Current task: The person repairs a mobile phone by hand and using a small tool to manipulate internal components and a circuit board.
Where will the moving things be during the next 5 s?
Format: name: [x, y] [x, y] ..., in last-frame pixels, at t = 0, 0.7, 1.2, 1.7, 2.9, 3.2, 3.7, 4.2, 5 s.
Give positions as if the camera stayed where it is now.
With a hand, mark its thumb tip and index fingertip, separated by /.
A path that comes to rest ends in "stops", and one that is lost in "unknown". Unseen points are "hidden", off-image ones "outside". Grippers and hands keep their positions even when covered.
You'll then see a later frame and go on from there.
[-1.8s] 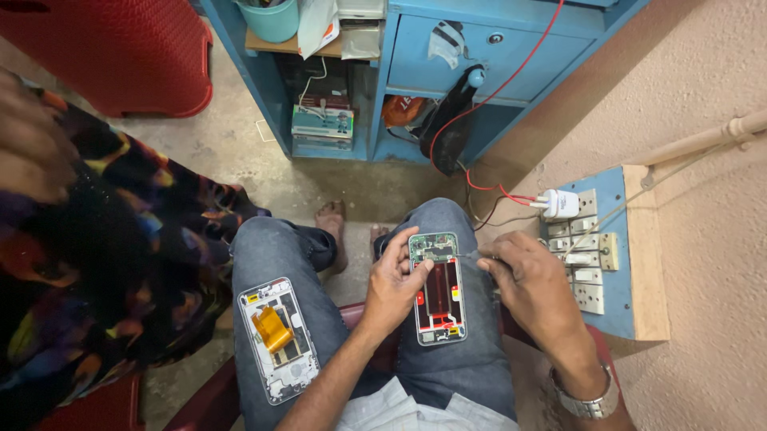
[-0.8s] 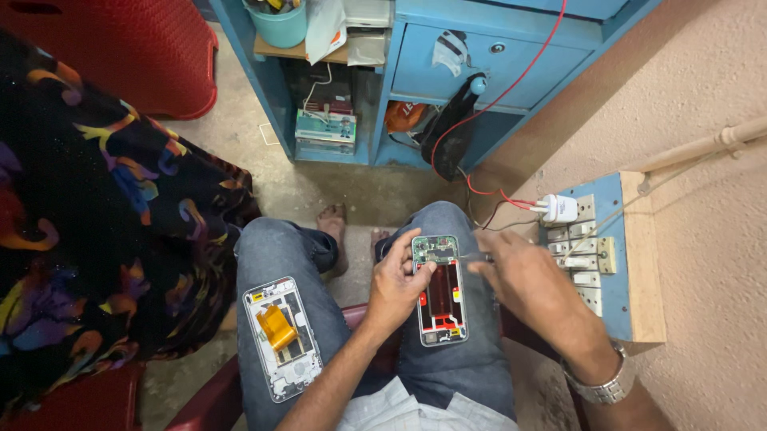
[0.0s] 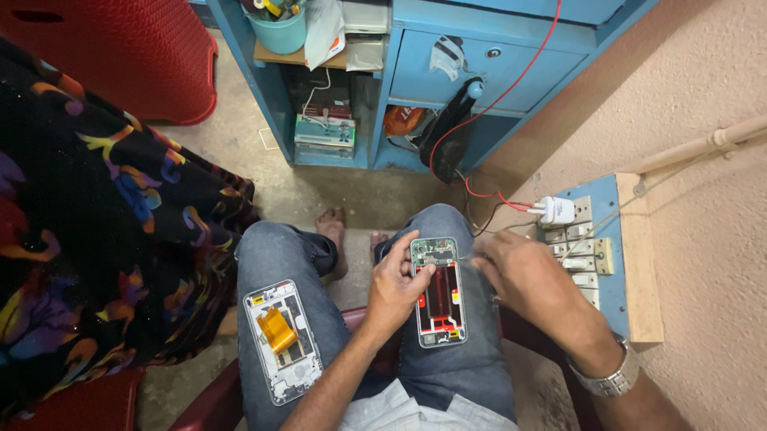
small precision screwdriver: [477, 255] [477, 257] [477, 257] [475, 258] [478, 257] [479, 255] [513, 223] outside outside
right hand: [480, 270]/[475, 246] [487, 269]/[476, 258] [485, 268]/[474, 256] [486, 270]/[474, 257] [479, 270]/[475, 248] [488, 274]/[479, 258] [511, 232]/[511, 213] outside outside

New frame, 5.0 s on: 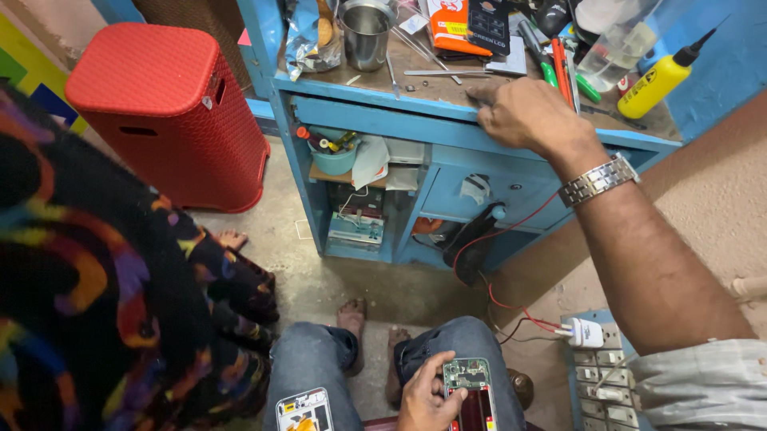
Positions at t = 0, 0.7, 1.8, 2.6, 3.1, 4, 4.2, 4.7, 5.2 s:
open phone chassis with red battery bay: [471, 411] [465, 421] [463, 425] [469, 419] [468, 420] [467, 422] [467, 422] [477, 418] [479, 418]
green circuit board: [466, 374] [461, 375] [463, 378] [481, 374] [480, 376] [478, 377] [477, 377] [501, 374] [502, 376]
small precision screwdriver: [483, 104] [490, 382] hidden hidden hidden hidden hidden [540, 406] [547, 406]
left hand: [461, 391]/[450, 353] [455, 390]/[446, 355] [453, 400]/[442, 355] [461, 392]/[454, 355] [463, 393]/[455, 358] [457, 389]/[459, 370] [454, 387]/[458, 369] [463, 392]/[447, 359] [468, 387]/[455, 360]
right hand: [485, 109]/[472, 96] [472, 395]/[471, 366] [477, 393]/[481, 383] [497, 393]/[501, 385] [494, 390]/[503, 385] [494, 389]/[502, 385] [492, 390]/[501, 387] [517, 386]/[522, 385] [525, 390]/[519, 388]

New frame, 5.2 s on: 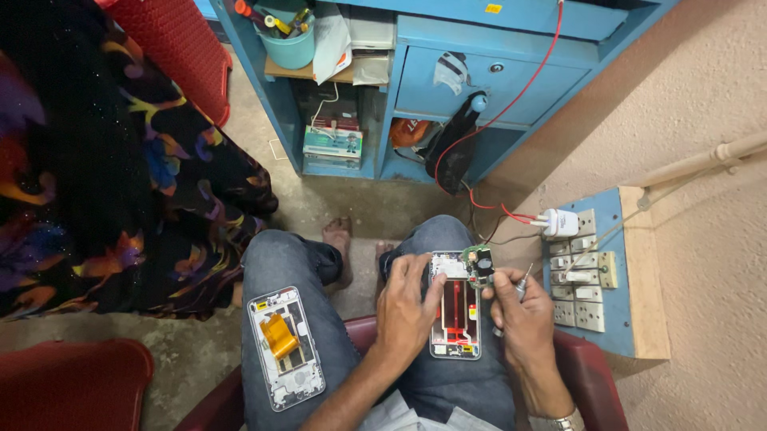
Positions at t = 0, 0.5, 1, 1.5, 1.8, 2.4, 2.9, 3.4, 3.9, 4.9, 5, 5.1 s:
green circuit board: [478, 266] [466, 276] [463, 283] [465, 275] [468, 275] [469, 276] [470, 277] [463, 276] [466, 279] [475, 285] stops
small precision screwdriver: [521, 289] [508, 298] [515, 295] [523, 293] [533, 288] [533, 295] [533, 297] [523, 297] [522, 299] [523, 304] [523, 303] [523, 294]
left hand: [440, 276]/[427, 252] [452, 271]/[456, 261] [441, 277]/[454, 272] [441, 271]/[456, 266] [450, 297]/[449, 265] [451, 287]/[446, 269] [450, 288]/[446, 273] [452, 290]/[435, 254] [450, 286]/[444, 270] [452, 294]/[449, 282] stops
right hand: [500, 277]/[495, 276] [486, 290]/[481, 285] [475, 298]/[484, 292] [491, 283]/[483, 260] [501, 276]/[485, 267] [492, 287]/[489, 271] [486, 290]/[489, 273] [479, 289]/[483, 278] [479, 293]/[483, 279] [472, 292]/[490, 280] [471, 294]/[490, 277] [477, 300]/[497, 264]

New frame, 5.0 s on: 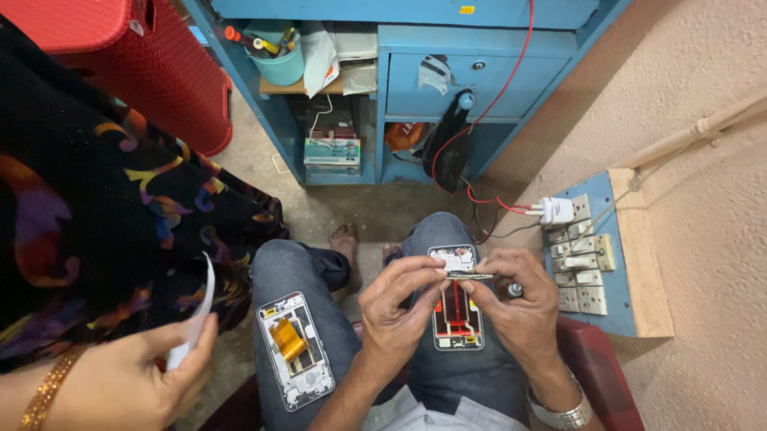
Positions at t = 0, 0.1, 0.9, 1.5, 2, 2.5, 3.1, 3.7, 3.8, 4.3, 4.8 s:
green circuit board: [466, 275] [468, 270] [460, 275] [457, 275] [457, 275] [476, 260] [460, 277] [459, 275] [459, 275] [458, 262] [452, 263]
small precision screwdriver: [514, 290] [513, 281] [515, 287] [514, 285] [516, 285] [520, 280] [509, 292] [508, 292] [510, 292] [500, 274] [491, 272]
left hand: [443, 286]/[439, 273] [444, 287]/[440, 275] [425, 273]/[441, 275] [431, 273]/[445, 275] [430, 272]/[446, 276] [417, 264]/[422, 261] [436, 272]/[446, 271] [430, 269]/[441, 273] [421, 264]/[433, 270] [437, 288]/[419, 259] [435, 287]/[424, 262]
right hand: [464, 284]/[480, 267] [470, 290]/[487, 254] [477, 287]/[475, 255] [473, 282]/[468, 253] [476, 285]/[471, 255] [484, 279]/[487, 244] [471, 296]/[470, 259] [470, 296]/[471, 260] [472, 295]/[473, 260] [468, 277]/[470, 244] [462, 277]/[463, 245]

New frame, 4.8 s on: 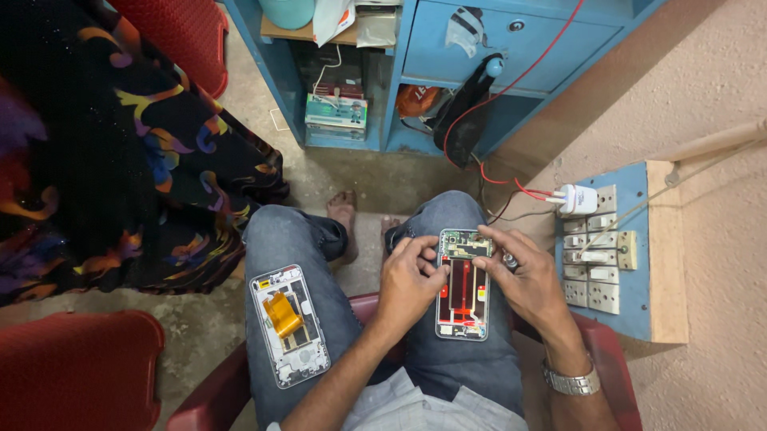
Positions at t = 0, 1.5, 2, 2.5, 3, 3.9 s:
open phone chassis with red battery bay: [463, 285] [457, 287] [457, 288] [455, 292] [449, 296] [452, 299]
left hand: [445, 268]/[436, 241] [442, 269]/[440, 240] [442, 270]/[441, 241] [442, 250]/[441, 244] stops
right hand: [477, 262]/[482, 228] [472, 268]/[477, 234] [471, 269]/[477, 235] [470, 270]/[474, 239] [465, 275]/[469, 241] [482, 261]/[482, 258]

